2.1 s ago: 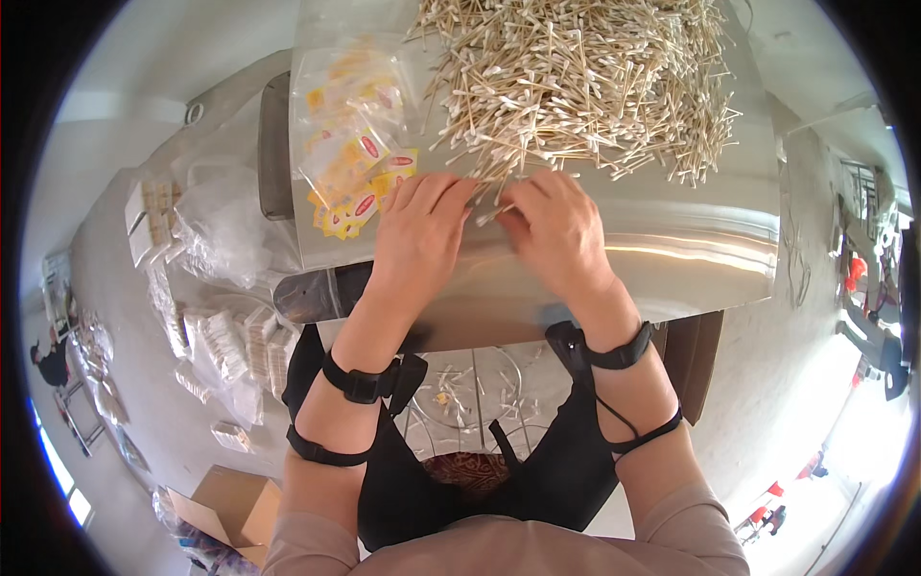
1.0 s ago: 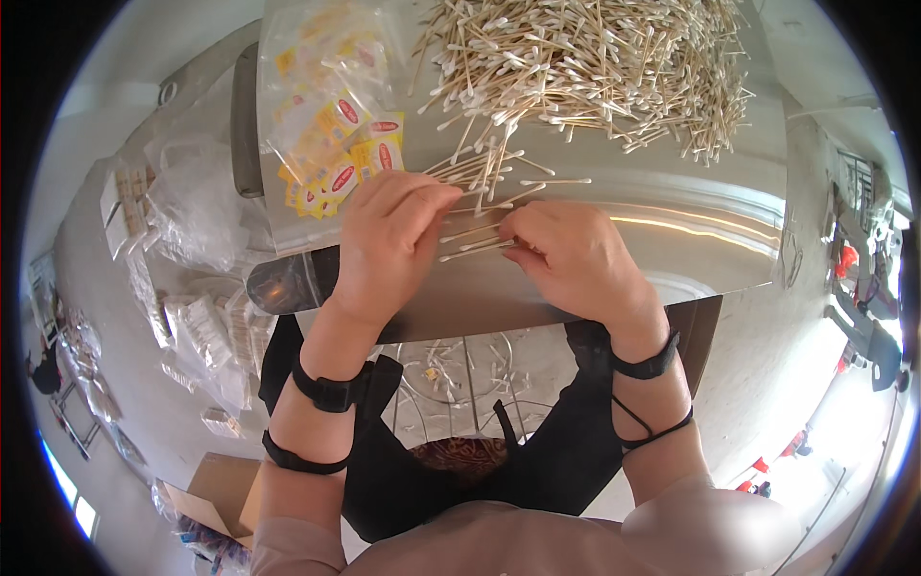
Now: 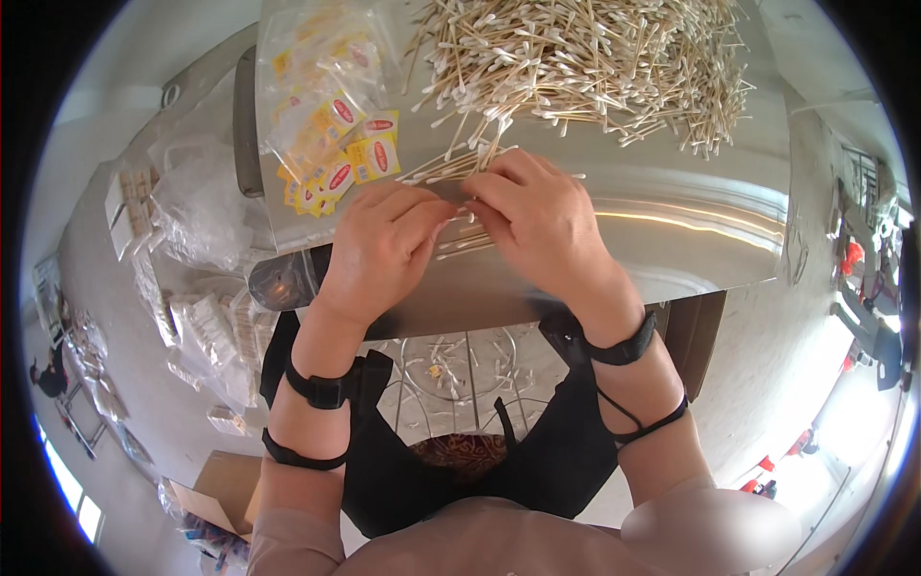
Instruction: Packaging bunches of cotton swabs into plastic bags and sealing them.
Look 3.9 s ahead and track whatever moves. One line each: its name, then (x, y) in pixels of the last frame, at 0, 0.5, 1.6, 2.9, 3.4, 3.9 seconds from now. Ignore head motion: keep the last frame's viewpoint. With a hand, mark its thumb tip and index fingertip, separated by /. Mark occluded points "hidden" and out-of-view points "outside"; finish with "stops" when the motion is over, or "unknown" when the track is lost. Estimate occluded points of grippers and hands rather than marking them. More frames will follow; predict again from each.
left hand: (435, 223)/(446, 211) (441, 212)/(446, 201) (447, 215)/(454, 198) (427, 179)/(424, 170) (421, 186)/(417, 180) (414, 209)/(411, 202)
right hand: (481, 203)/(484, 197) (514, 175)/(516, 165) (540, 166)/(536, 160) (516, 200)/(520, 192) (501, 180)/(508, 166) (517, 168)/(515, 157)

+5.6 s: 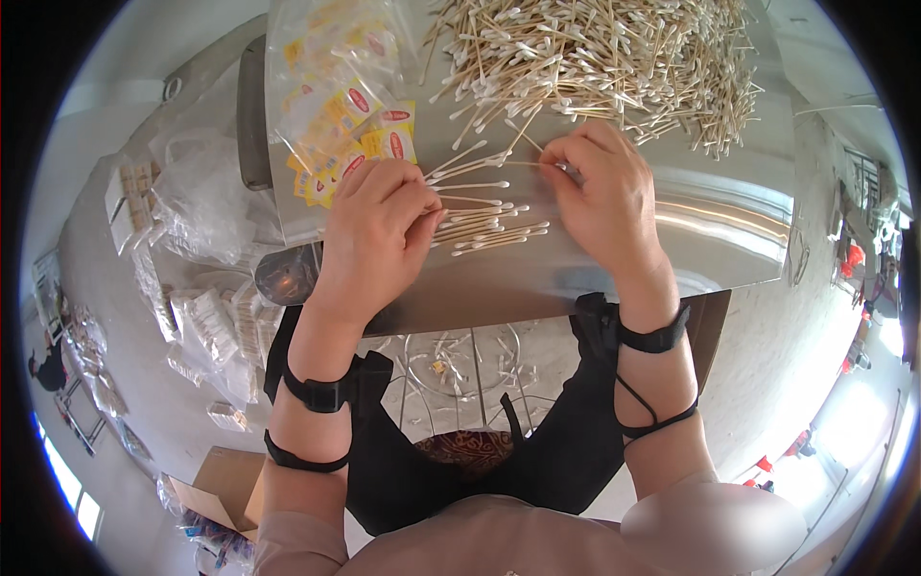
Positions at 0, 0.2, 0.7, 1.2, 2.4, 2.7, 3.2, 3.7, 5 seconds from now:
left hand: (433, 213)/(428, 206) (442, 197)/(441, 173) (451, 196)/(453, 181) (454, 198)/(451, 190) (464, 203)/(458, 192) (466, 194)/(470, 173) (467, 207)/(471, 180) (398, 208)/(446, 150) (488, 258)/(466, 172)
right hand: (548, 167)/(552, 165) (540, 162)/(543, 160) (592, 150)/(595, 148) (512, 175)/(510, 171) (521, 200)/(529, 202) (541, 186)/(540, 179) (560, 172)/(558, 166) (524, 194)/(500, 159) (519, 189)/(513, 157)

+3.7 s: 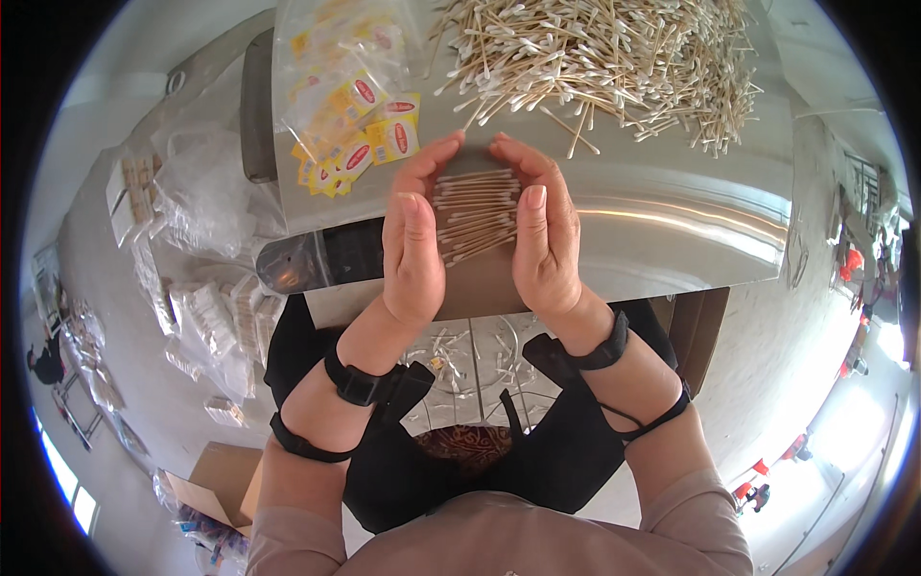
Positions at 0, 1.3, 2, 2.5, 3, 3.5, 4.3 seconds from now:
bunch of cotton swabs: (475, 213) (486, 209) (450, 200) (457, 202) (454, 205) (463, 201) (471, 200)
left hand: (401, 195)/(449, 142) (488, 250)/(469, 164) (417, 213)/(421, 120) (366, 208)/(391, 117) (366, 198)/(400, 125) (468, 246)/(463, 141) (471, 226)/(474, 158)
right hand: (525, 185)/(502, 151) (520, 182)/(515, 150) (436, 233)/(458, 149) (502, 193)/(506, 132) (494, 179)/(474, 136) (591, 148)/(551, 119) (528, 239)/(510, 232)

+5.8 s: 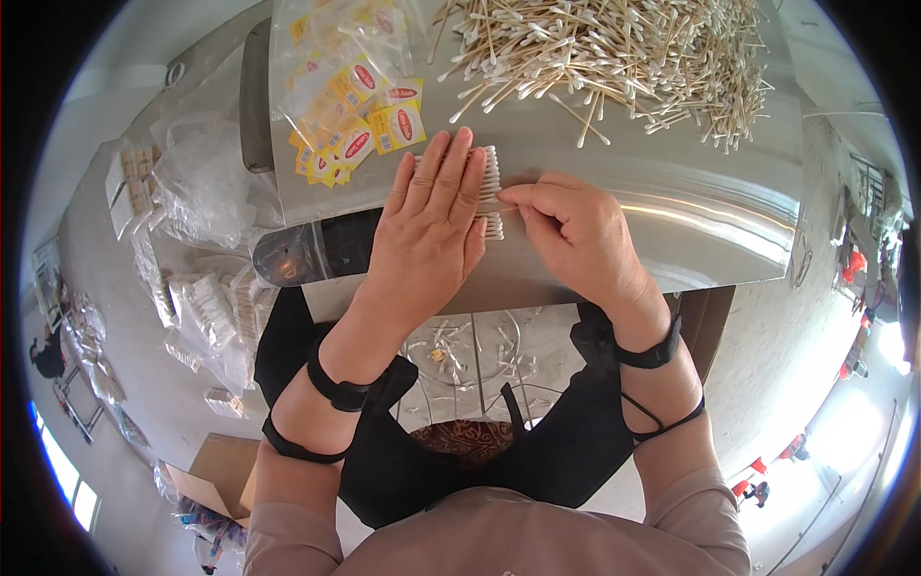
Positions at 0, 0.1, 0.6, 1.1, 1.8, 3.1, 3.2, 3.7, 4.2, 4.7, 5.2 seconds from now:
bunch of cotton swabs: (472, 194) (472, 194) hidden hidden hidden (486, 177) (487, 172) (492, 171) (486, 170) (486, 171) (492, 166)
right hand: (527, 210)/(507, 200) (527, 210)/(507, 200) (524, 207)/(503, 190) (525, 198)/(506, 177) (569, 135)/(570, 121) (489, 199)/(494, 135) (491, 195)/(499, 134) (497, 199)/(514, 142) (518, 190)/(526, 166) (507, 181)/(517, 176) (503, 176)/(512, 130)

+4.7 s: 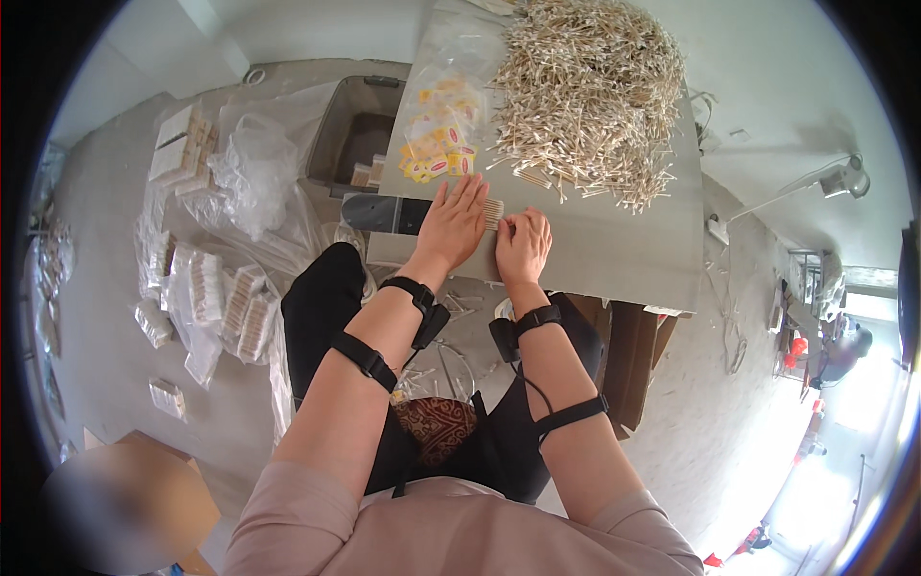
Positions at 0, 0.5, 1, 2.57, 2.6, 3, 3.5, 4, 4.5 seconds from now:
bunch of cotton swabs: (488, 215) (492, 213) (484, 213) (419, 218) (419, 218) (409, 220) (399, 217) stops
right hand: (499, 224)/(505, 222) (497, 220)/(508, 193) (483, 228)/(494, 194) (418, 239)/(436, 199) (417, 239)/(435, 199) (395, 243)/(415, 199) (396, 248)/(428, 204) stops

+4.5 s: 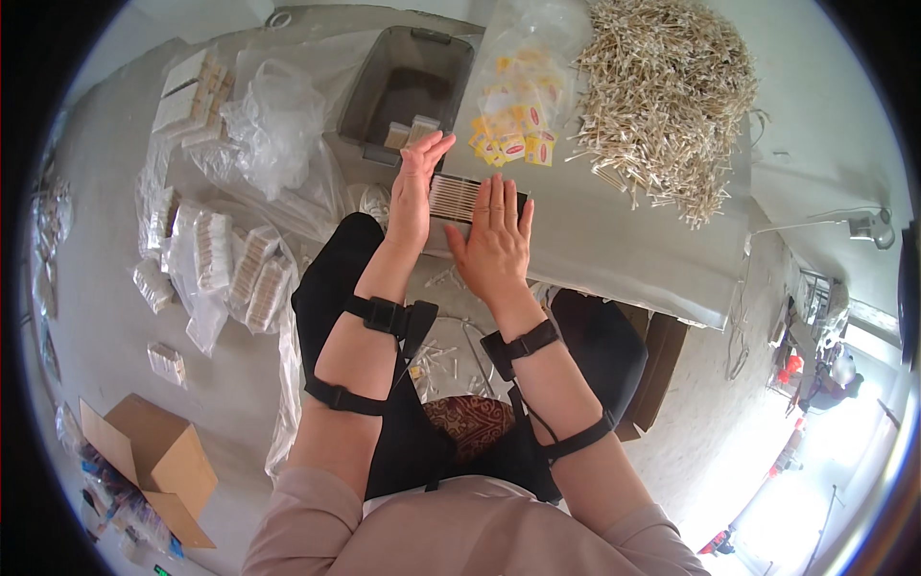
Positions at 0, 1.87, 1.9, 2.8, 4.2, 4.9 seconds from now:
yellow paper label: (540, 150) (485, 191) (483, 193) (455, 200) stops
left hand: (400, 150)/(441, 132) (425, 147)/(462, 140) (423, 148)/(461, 140) (391, 142)/(434, 131) (375, 147)/(426, 132) (355, 164)/(405, 148)
right hand: (448, 226)/(489, 181) (491, 189)/(506, 186) (489, 190)/(505, 186) (470, 194)/(480, 191) (449, 233)/(487, 186) (439, 233)/(477, 186)

